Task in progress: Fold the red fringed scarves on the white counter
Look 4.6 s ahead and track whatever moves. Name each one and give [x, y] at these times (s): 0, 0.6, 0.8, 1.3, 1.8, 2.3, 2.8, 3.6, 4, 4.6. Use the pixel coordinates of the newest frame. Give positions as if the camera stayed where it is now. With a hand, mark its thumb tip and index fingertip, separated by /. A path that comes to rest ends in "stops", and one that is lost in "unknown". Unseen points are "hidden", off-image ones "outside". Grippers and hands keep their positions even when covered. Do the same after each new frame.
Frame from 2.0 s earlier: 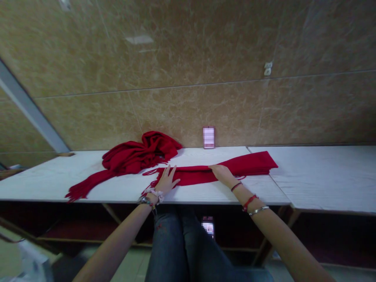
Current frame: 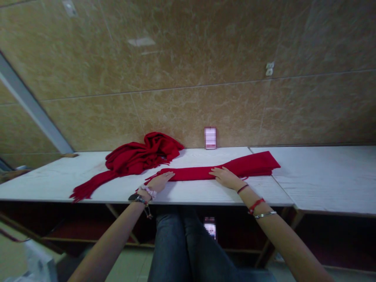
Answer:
left hand: [162, 182]/[175, 175] [195, 177]/[199, 172] [191, 174]/[193, 170] [171, 171]/[168, 166] [167, 168]/[166, 158] [141, 171]/[147, 165] [161, 173]/[161, 170] [166, 170]/[165, 164] unknown

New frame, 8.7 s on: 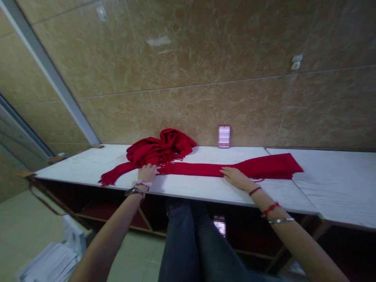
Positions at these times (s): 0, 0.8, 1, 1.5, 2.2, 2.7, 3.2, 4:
left hand: [154, 171]/[157, 169] [168, 174]/[174, 171] [158, 173]/[158, 172] [154, 176]/[155, 172] [169, 166]/[168, 167] [168, 168]/[170, 165] [174, 165]/[178, 160] [194, 170]/[197, 165]

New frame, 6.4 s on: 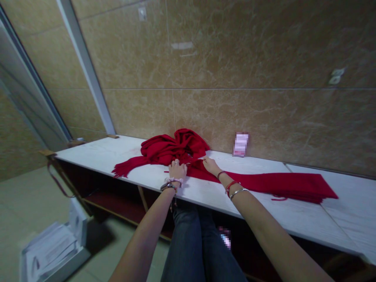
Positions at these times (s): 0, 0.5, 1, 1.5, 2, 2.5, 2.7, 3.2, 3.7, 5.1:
red fringed scarf: [244, 182] [244, 181] [243, 181] [241, 181] [241, 182] [243, 181] [243, 181] [242, 181] [240, 179] [236, 178]
left hand: [185, 166]/[185, 168] [187, 166]/[189, 160] [184, 173]/[189, 164] [169, 165]/[174, 158] [175, 172]/[185, 170] [177, 173]/[185, 172] [172, 169]/[174, 167] [178, 170]/[178, 167] [201, 171]/[203, 167] [198, 170]/[199, 166]
right hand: [204, 161]/[201, 162] [199, 177]/[194, 175] [201, 177]/[198, 173] [202, 177]/[198, 174] [202, 177]/[198, 174] [202, 177]/[199, 174] [202, 177]/[199, 174] [199, 179]/[196, 174] [215, 174]/[214, 166] [229, 183]/[229, 174]

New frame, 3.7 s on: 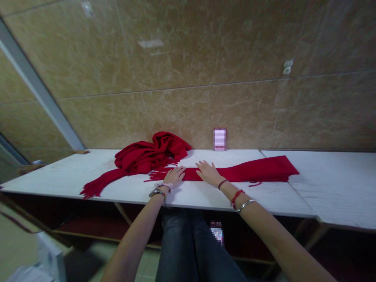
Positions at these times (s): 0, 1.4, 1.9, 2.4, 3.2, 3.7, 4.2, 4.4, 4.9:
red fringed scarf: [222, 173] [218, 172] [219, 173] [219, 172] [220, 168] [219, 165] [220, 166] [220, 164] [260, 165]
left hand: [184, 173]/[186, 168] [181, 173]/[182, 168] [194, 174]/[197, 169] [209, 170]/[211, 168] [222, 156]/[221, 156] [219, 158]/[219, 157] [223, 159]/[220, 161] [223, 157]/[220, 159] [259, 152]/[256, 145]
right hand: [197, 173]/[196, 166] [211, 180]/[211, 171] [213, 178]/[204, 177] [224, 177]/[219, 177] [222, 172]/[221, 172] [223, 166]/[219, 163] [227, 164]/[224, 164] [227, 166]/[225, 165] [277, 155]/[274, 155]

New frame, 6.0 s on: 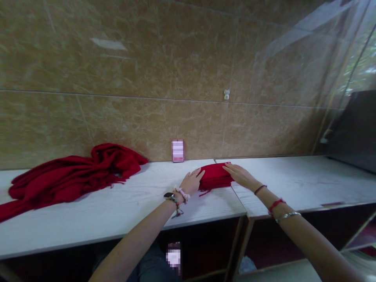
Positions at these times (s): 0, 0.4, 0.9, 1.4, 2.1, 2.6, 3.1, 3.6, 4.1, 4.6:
red fringed scarf: [211, 176] [211, 177] [213, 177] [215, 175] [214, 175] [213, 179] [213, 177] [196, 179] [148, 186] [150, 183]
left hand: [197, 180]/[204, 171] [201, 183]/[207, 179] [214, 175]/[215, 169] [217, 175]/[220, 169] [221, 182]/[219, 171] [215, 180]/[214, 172] [213, 189]/[213, 173] [192, 188]/[197, 174] [145, 196]/[149, 180] [153, 197]/[159, 180]
right hand: [233, 172]/[223, 167] [237, 177]/[224, 172] [226, 167]/[222, 161] [229, 166]/[230, 160] [234, 172]/[229, 168] [234, 179]/[224, 170] [221, 166]/[218, 158] [205, 174]/[202, 168] [162, 181]/[162, 173] [186, 172]/[183, 170]

